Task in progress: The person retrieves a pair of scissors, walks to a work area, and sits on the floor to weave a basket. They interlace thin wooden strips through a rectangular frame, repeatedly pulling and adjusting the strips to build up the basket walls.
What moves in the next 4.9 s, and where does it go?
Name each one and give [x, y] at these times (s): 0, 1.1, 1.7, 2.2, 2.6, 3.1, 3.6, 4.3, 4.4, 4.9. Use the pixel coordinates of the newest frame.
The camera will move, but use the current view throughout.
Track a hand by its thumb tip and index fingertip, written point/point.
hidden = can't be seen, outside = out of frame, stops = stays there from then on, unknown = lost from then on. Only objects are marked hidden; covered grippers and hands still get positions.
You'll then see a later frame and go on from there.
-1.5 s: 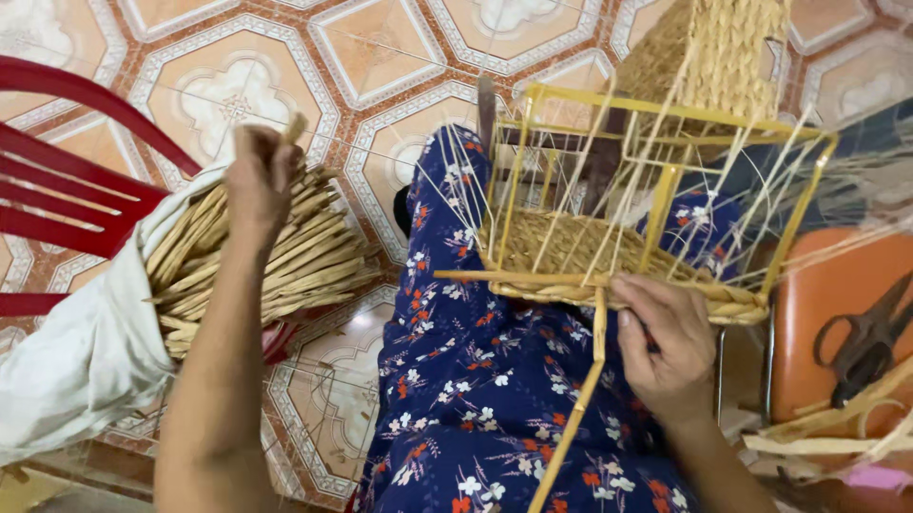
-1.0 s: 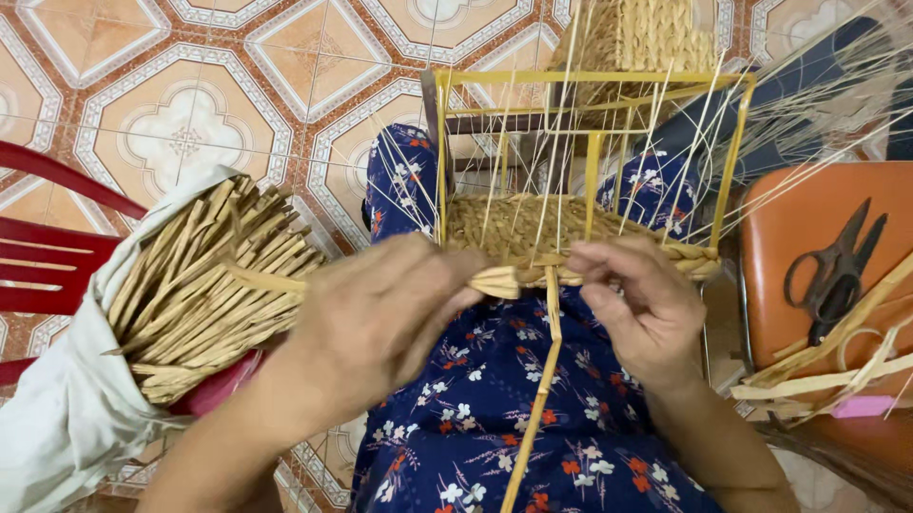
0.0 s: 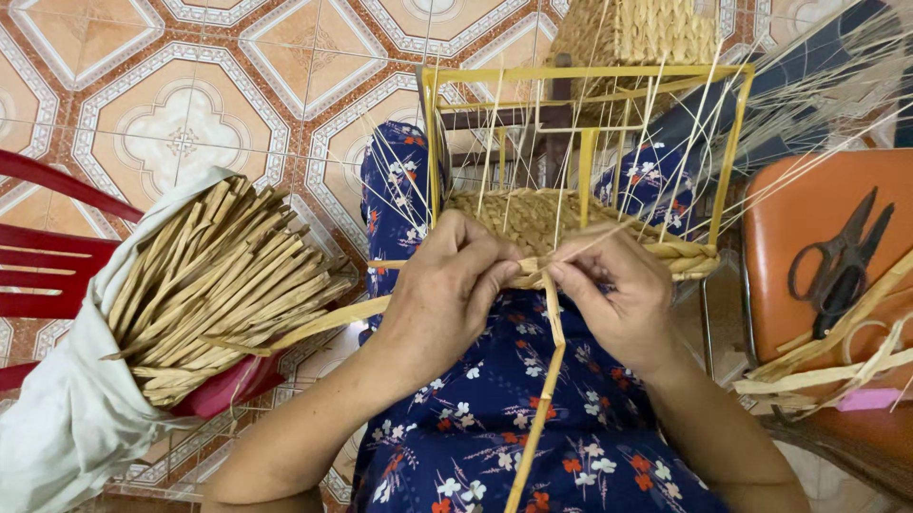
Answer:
dried flat weaving strip: [335, 319] [334, 341] [387, 322] [425, 308] [447, 311] [304, 360] [265, 148] [205, 185] [209, 255] [257, 345]
narrow tan weaving strip: [542, 399] [542, 399] [287, 408] [514, 113] [291, 236] [304, 249] [251, 223] [232, 333] hidden hidden
left hand: [513, 269]/[512, 256] [536, 324]/[515, 246] [472, 277]/[482, 265] [506, 238]/[511, 228] [435, 271]/[422, 252] [426, 325]/[469, 244] [441, 275]/[411, 264] [436, 275]/[427, 231] [414, 280]/[384, 238] [442, 311]/[423, 276]
right hand: [551, 265]/[557, 256] [533, 234]/[534, 229] [505, 286]/[502, 251] [519, 252]/[515, 234] [502, 260]/[492, 250] [528, 240]/[521, 213] [481, 255]/[483, 242] [480, 256]/[470, 247] [482, 258]/[471, 242] [500, 241]/[494, 227]

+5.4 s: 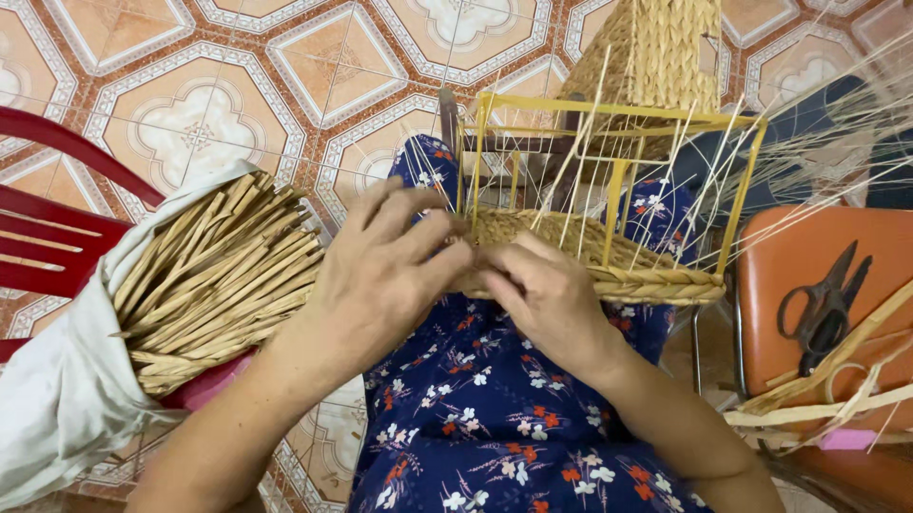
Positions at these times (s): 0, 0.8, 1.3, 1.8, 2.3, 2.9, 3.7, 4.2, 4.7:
yellow rectangular basket frame with woven base: [611, 200] [614, 206] [608, 204] [612, 204] [611, 205] [660, 145] [531, 188] [534, 176] [525, 180]
dried flat weaving strip: [353, 315] [430, 302] [414, 352] [413, 330] [458, 274] [466, 220] [506, 368] [522, 337] [560, 354]
narrow tan weaving strip: hidden [550, 145] [379, 268] [379, 254] [438, 243] [506, 230] [618, 286] [607, 283] [614, 288]
left hand: [459, 280]/[458, 254] [464, 250]/[489, 236] [432, 279]/[421, 265] [349, 287]/[329, 271] [460, 280]/[453, 268] [395, 175]/[412, 165] [391, 155]/[394, 143] [486, 202]/[491, 190] [630, 255]/[640, 236]
right hand: [480, 278]/[482, 254] [486, 256]/[494, 252] [515, 262]/[499, 241] [496, 270]/[490, 248] [498, 269]/[494, 252] [629, 188]/[630, 185] [671, 249]/[671, 233] [664, 251]/[669, 230] [667, 245]/[663, 234]

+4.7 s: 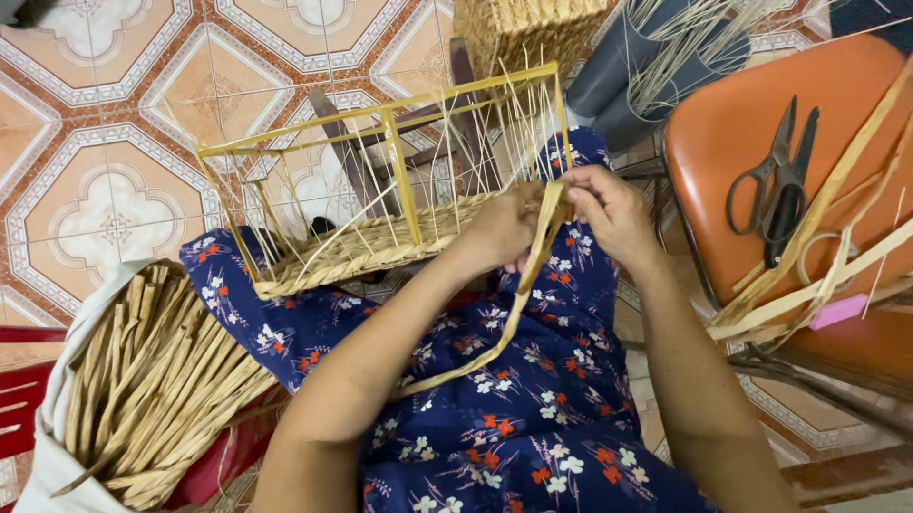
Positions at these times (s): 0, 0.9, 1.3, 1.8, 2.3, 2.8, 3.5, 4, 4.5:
dried flat weaving strip: [499, 346] [385, 275] [413, 293] [418, 280] [423, 283] [539, 214] [416, 298] [429, 296] [391, 341]
narrow tan weaving strip: [529, 260] [547, 264] [553, 257] [542, 226] [532, 198] [523, 172] [562, 151] [575, 136] [495, 219]
left hand: [535, 218]/[545, 189] [485, 246]/[488, 222] [581, 222]/[542, 226] [556, 219]/[545, 215] [553, 211]/[540, 207] [515, 207]/[526, 196] [530, 205]/[525, 203] [552, 196]/[540, 201] [523, 232]/[512, 206]
right hand: [574, 191]/[567, 180] [565, 201]/[556, 190] [561, 189]/[559, 184] [573, 199]/[556, 180] [566, 212]/[547, 181] [551, 197]/[548, 189] [558, 194]/[558, 188] [563, 191]/[559, 185] [556, 203]/[544, 197]

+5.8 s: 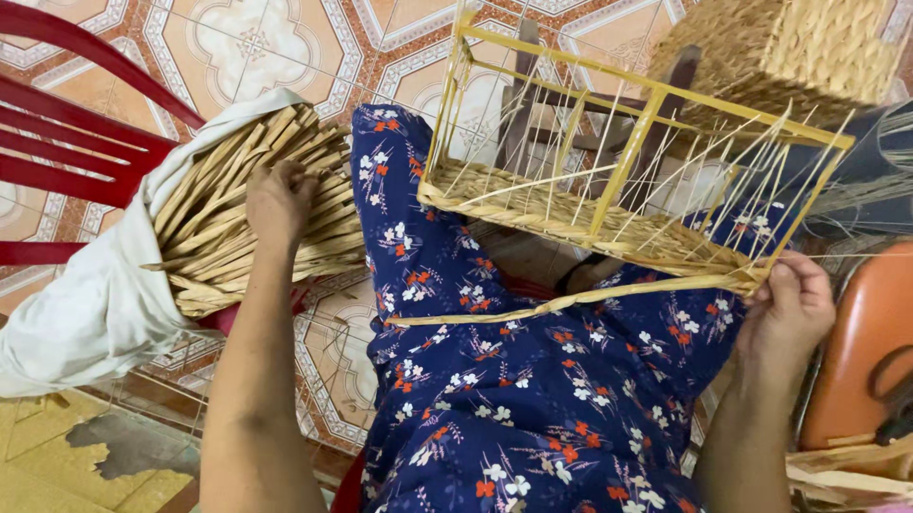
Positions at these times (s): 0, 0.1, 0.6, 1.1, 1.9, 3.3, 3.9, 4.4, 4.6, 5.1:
yellow rectangular basket frame with woven base: [621, 164] [615, 168] [591, 163] [624, 164] [614, 163] [635, 168] [627, 166] [621, 163] [616, 166] [632, 166]
dried flat weaving strip: [571, 299] [562, 300] [547, 297] hidden hidden [544, 214] [782, 180] [533, 267] [510, 268] [505, 223]
dried flat weaving strip: hidden hidden [290, 20] [460, 255] [466, 252] [526, 279] [435, 350] [399, 349] [474, 320] [479, 249]
left hand: [313, 182]/[298, 173] [314, 180]/[303, 174] [301, 49]/[303, 25] [754, 293]/[777, 266] [719, 272]/[721, 256] [748, 280]/[734, 262] [760, 302]/[773, 281] [682, 305]/[681, 274] [659, 274]/[674, 254] [711, 269]/[736, 246]
right hand: [779, 264]/[785, 255] [776, 265]/[782, 256] [770, 263]/[777, 249] [741, 265]/[748, 254] [736, 294]/[750, 292] [719, 251]/[727, 241] [702, 262]/[703, 242] [702, 247]/[706, 240] [750, 242]/[750, 235] [681, 260]/[684, 242]

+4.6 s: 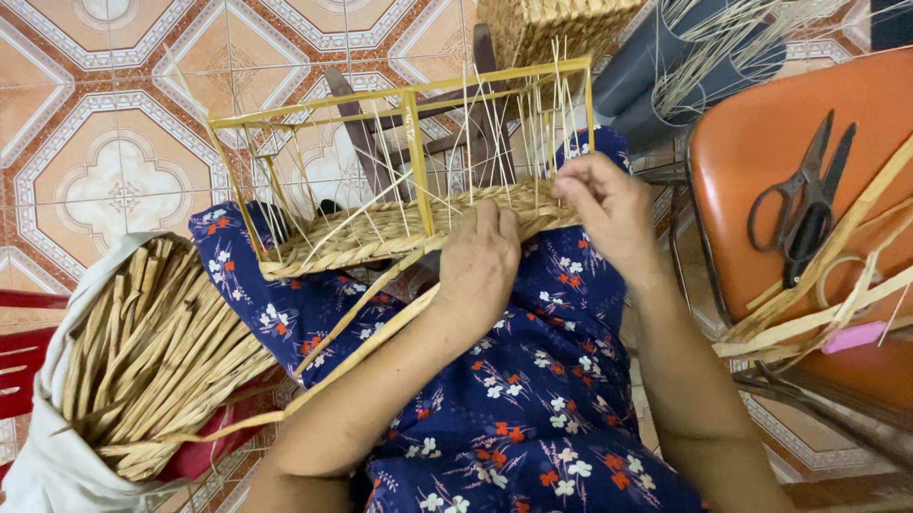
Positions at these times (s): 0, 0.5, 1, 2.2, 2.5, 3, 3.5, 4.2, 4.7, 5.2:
dried flat weaving strip: [364, 299] [326, 266] [335, 273] [341, 382] [349, 333] [362, 257] [342, 262] [315, 269] [336, 290] [325, 314]
dried flat weaving strip: [349, 362] [312, 300] [370, 223] [331, 330] [318, 324] [326, 321] [324, 336] [454, 274] [356, 324] [301, 213]
left hand: [502, 240]/[502, 218] [508, 224]/[510, 197] [510, 195]/[512, 208] [496, 255]/[487, 228] [488, 255]/[498, 223] [499, 239]/[484, 227] [477, 215]/[469, 218] [434, 239]/[435, 225] [460, 241]/[460, 227] [460, 233]/[442, 221]
right hand: [561, 177]/[558, 170] [519, 218]/[516, 201] [538, 203]/[533, 189] [517, 199]/[518, 194] [543, 183]/[535, 181] [497, 207]/[499, 196] [512, 200]/[509, 193] [496, 212]/[495, 205] [518, 191]/[515, 192] [477, 209]/[483, 207]

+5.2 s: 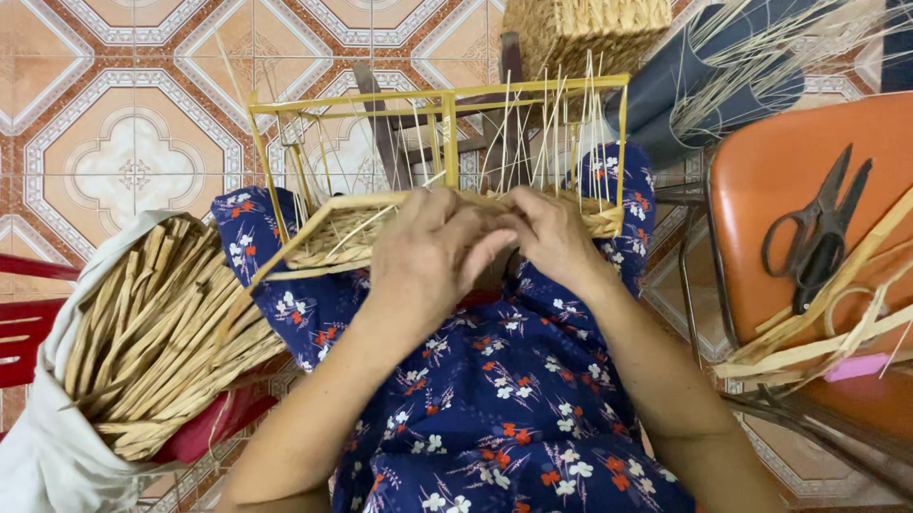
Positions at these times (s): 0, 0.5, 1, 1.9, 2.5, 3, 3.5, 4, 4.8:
dried flat weaving strip: [347, 308] [335, 333] [479, 251] [416, 311] [280, 252] [391, 198] [317, 214] [322, 224] [351, 245]
dried flat weaving strip: [335, 207] [283, 94] [277, 241] [335, 273] [271, 305] [273, 294] [294, 324] [305, 306] [359, 112]
left hand: [495, 237]/[477, 224] [500, 206]/[499, 207] [455, 255]/[435, 226] [342, 307]/[315, 255] [448, 232]/[427, 213] [479, 206]/[476, 206] [412, 248]/[394, 243] [437, 260]/[448, 227] [446, 279]/[442, 255]
right hand: [502, 215]/[508, 214] [520, 208]/[513, 198] [501, 222]/[500, 215] [499, 211]/[504, 205] [481, 222]/[481, 213] [502, 211]/[500, 202] [485, 232]/[475, 214] [518, 180]/[513, 188] [475, 211]/[480, 199]

